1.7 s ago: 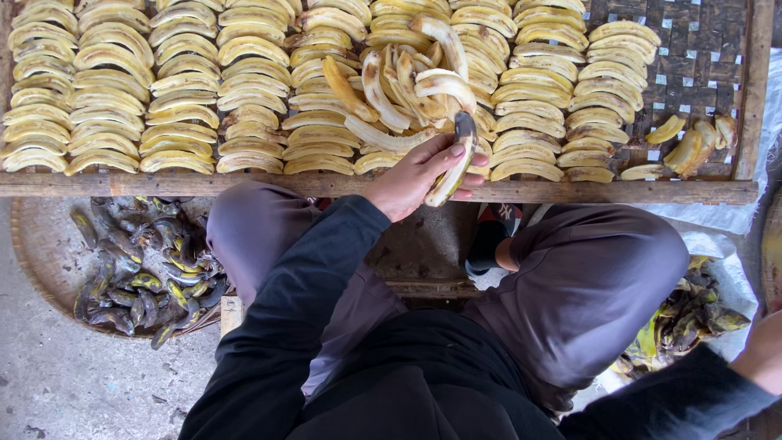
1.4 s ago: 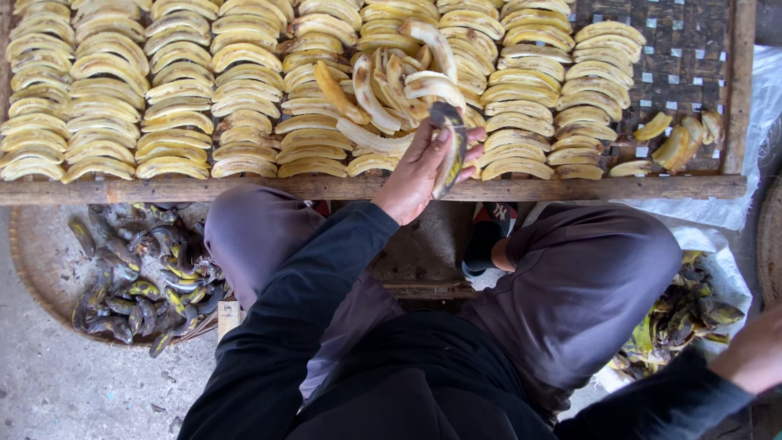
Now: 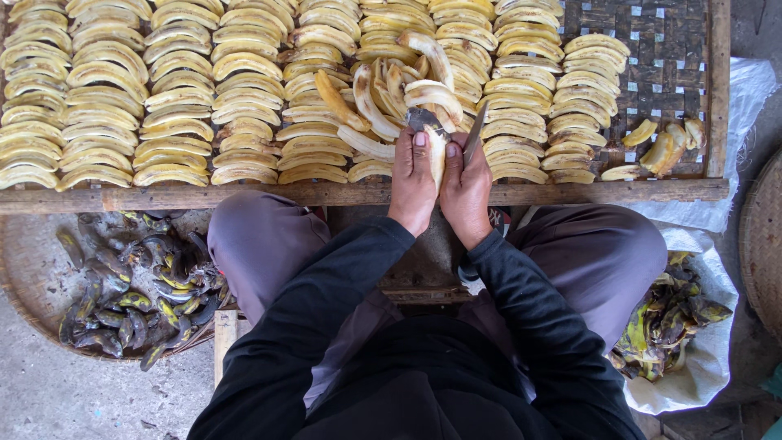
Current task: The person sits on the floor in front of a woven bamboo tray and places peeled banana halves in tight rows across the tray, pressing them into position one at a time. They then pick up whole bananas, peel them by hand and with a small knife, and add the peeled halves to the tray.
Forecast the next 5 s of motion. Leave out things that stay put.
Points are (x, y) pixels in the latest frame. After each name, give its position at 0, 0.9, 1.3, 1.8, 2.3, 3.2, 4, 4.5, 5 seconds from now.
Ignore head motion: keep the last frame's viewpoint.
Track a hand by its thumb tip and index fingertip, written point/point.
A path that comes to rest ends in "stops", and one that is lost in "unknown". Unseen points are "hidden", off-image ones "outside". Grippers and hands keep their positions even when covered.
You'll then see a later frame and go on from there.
small knife: (474, 134) (487, 94) (499, 97) hidden hidden (456, 109) (649, 226) (757, 291) (404, 124)
banana: (433, 144) (431, 129) (449, 115) (409, 119) (398, 126) (428, 154) (329, 92) (371, 86) (377, 98)
dark banana peel: (422, 120) (448, 138) (462, 118) (735, 201) hidden hidden hidden hidden hidden
left hand: (420, 137)/(429, 124) (419, 103)/(424, 82) (447, 116)/(448, 86) (395, 81)/(420, 79) (393, 90)/(409, 79) (432, 112)/(450, 112) (306, 59)/(319, 54) (339, 51)/(359, 50) (327, 56)/(349, 56)
right hand: (453, 145)/(452, 141) (465, 93)/(454, 100) (483, 88)/(469, 93) outside/(781, 202) (727, 292)/(747, 308) (464, 125)/(455, 93) (702, 349)/(711, 335) outside (404, 140)/(399, 103)

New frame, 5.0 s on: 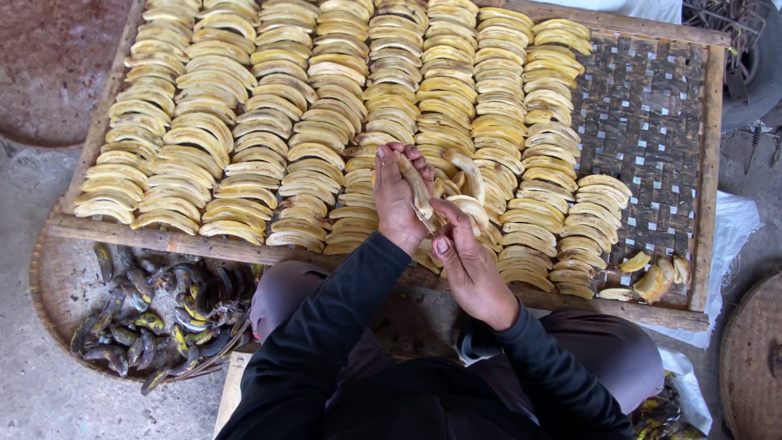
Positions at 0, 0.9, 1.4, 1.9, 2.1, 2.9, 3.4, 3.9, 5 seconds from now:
small knife: (437, 222) (448, 204) (481, 220) (488, 221) (498, 220) (617, 170) (590, 167) (483, 223) (583, 151)
banana: (414, 187) (439, 209) (427, 224) (429, 247) (426, 244) (412, 237) (416, 234) (422, 220) (568, 166)
freshly cut banana half: hidden hidden hidden hidden hidden (580, 175) (569, 175) (601, 169) (601, 169)
left hand: (379, 148)/(397, 150) (424, 167)/(437, 177) (412, 192)/(435, 190) (433, 221)/(441, 211) (428, 214)/(436, 210) (421, 203)/(431, 205) (411, 198)/(427, 200) (404, 197)/(426, 192) (409, 202)/(425, 206)
right hand: (436, 237)/(436, 202) (454, 216)/(457, 191) (453, 225)/(438, 191) (445, 221)/(443, 208) (445, 225)/(446, 219) (587, 173)/(592, 169) (580, 170)/(591, 169) (424, 241)/(424, 222) (578, 162)/(596, 151)

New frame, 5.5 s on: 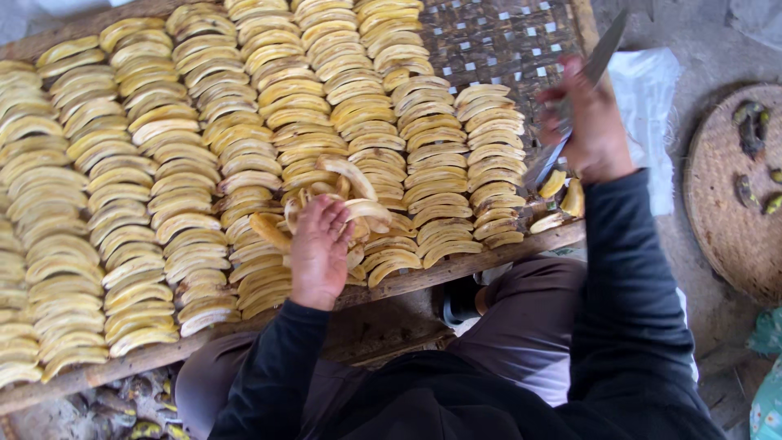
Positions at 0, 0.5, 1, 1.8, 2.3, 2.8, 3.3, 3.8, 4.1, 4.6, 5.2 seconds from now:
small knife: (580, 98) (288, 216) (82, 324) (72, 289) stops
pale banana slice: (349, 172) (349, 172) (339, 165) (476, 77) (465, 89) (467, 86) (491, 52) (483, 64) (478, 67) (466, 54) (466, 54)
loose pile of banana slices: (354, 216) (354, 216) (354, 216) (354, 216) (354, 216) (354, 216) (354, 216) (354, 216) (354, 216) (354, 216) (336, 212)
left hand: (313, 202)/(327, 201) (293, 220)/(303, 204) (92, 299)/(105, 298) (50, 270)/(19, 278) (134, 241)/(92, 232) (156, 228)/(120, 224) (169, 222)/(134, 214) (176, 225)/(142, 215) (179, 225)/(144, 212) (182, 223)/(147, 207) (191, 216)/(157, 200)
right hand: (576, 62)/(562, 59) (363, 154)/(362, 128) (345, 176)/(349, 153) (479, 91)/(477, 69) (477, 93)/(462, 81) (491, 78)/(467, 75) (492, 57)/(489, 50) (495, 69)/(500, 55) (492, 74)/(491, 60) (416, 133)/(411, 115) (371, 232)/(353, 201)

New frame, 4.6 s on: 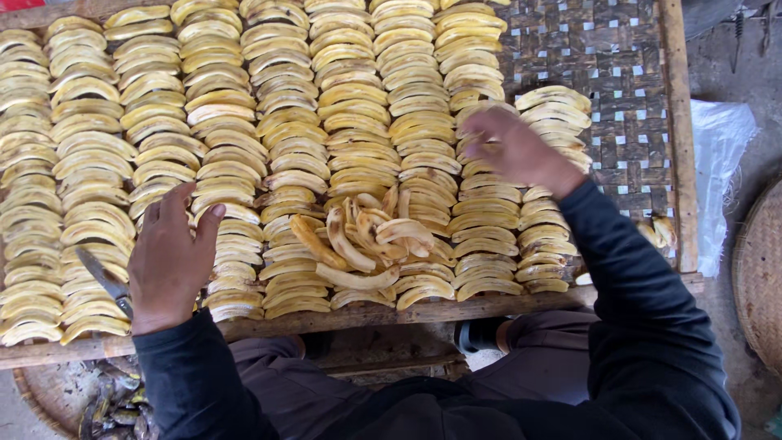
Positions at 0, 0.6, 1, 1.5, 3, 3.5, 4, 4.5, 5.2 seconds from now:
pale banana slice: (358, 279) (358, 279) (333, 275) (341, 302) (548, 65) (544, 58) (532, 64) stops
left hand: (219, 207)/(187, 185) (229, 203)/(198, 181) (235, 203)/(205, 178) (235, 202)/(205, 178) (247, 205)/(219, 182) (252, 206)/(225, 181) (257, 209)/(230, 184) (261, 206)/(231, 181) (267, 202)/(239, 174)
right hand: (467, 153)/(464, 133) (402, 246)/(391, 213) (351, 306)/(326, 291) (352, 315)/(328, 291) (556, 76)/(553, 61) (551, 67)/(561, 58) (531, 68)/(537, 55) (472, 124)/(473, 94) (369, 247)/(344, 231)

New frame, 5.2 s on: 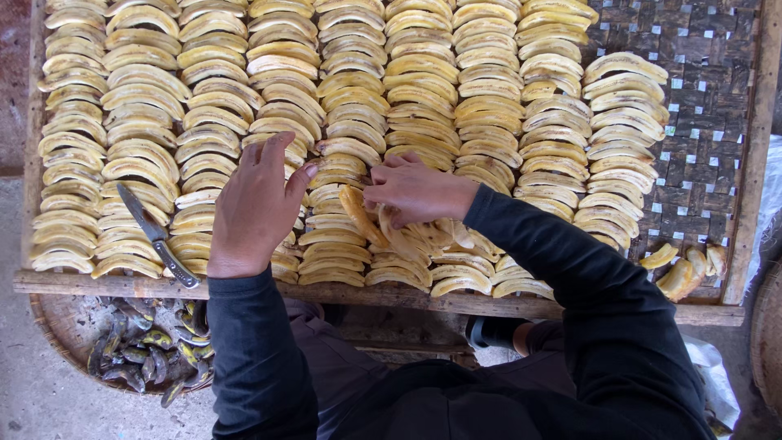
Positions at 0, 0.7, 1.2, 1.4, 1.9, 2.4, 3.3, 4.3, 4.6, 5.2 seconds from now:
pale banana slice with brown streak: (391, 225) (432, 196) (605, 30) (603, 40) (585, 57) (597, 44) (605, 31) (625, 22) stops
orange-yellow banana slice: (359, 216) (359, 216) (359, 216) (359, 216) (359, 216) (359, 216) (359, 216) (352, 213) (370, 226) (374, 228)
loose pile of banana slices: (430, 230) (430, 230) (430, 230) (430, 230) (430, 230) (430, 230) (430, 230) (426, 192) (429, 229) (439, 209)
left hand: (313, 166)/(288, 133) (300, 171)/(275, 140) (298, 177)/(274, 146) (296, 180)/(272, 148) (295, 184)/(272, 152) (299, 186)/(278, 154) (303, 187)/(282, 154) (316, 172)/(293, 139) (313, 175)/(289, 141) (310, 178)/(284, 143)
right hand: (399, 228)/(377, 208) (431, 198)/(429, 189) (606, 29)/(632, 12) (609, 46)/(633, 31) (576, 71)/(574, 48) (604, 50)/(595, 38) (616, 34)/(623, 25) (360, 230)/(351, 205) (362, 226)/(353, 191) (478, 204)/(462, 174)

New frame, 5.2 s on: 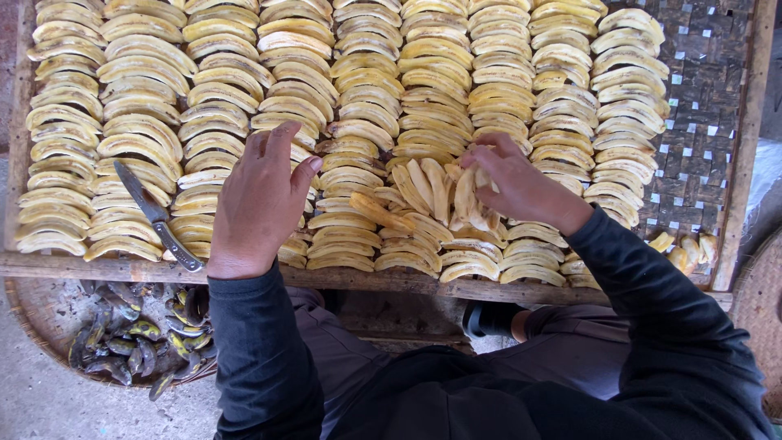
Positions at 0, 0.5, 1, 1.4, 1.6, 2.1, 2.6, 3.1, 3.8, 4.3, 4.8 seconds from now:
orange-yellow banana slice: (382, 214) (372, 208) (378, 226) (450, 161) (539, 95) (605, 7) outside outside outside outside outside
left hand: (320, 161)/(293, 124) (324, 158)/(299, 123) (316, 161)/(293, 124) (308, 168)/(287, 134) (304, 171)/(282, 138) (295, 175)/(273, 146) (299, 180)/(276, 150) (295, 182)/(273, 152) (302, 186)/(280, 156) (319, 185)/(297, 154) (325, 184)/(305, 151)
right hand: (481, 194)/(466, 164) (391, 224)/(391, 192) (365, 244)/(354, 232) (444, 181)/(438, 163) (530, 115)/(522, 95) (598, 27)/outside (608, 5)/outside outside outside (582, 3)/(586, 1) (465, 220)/(469, 178)

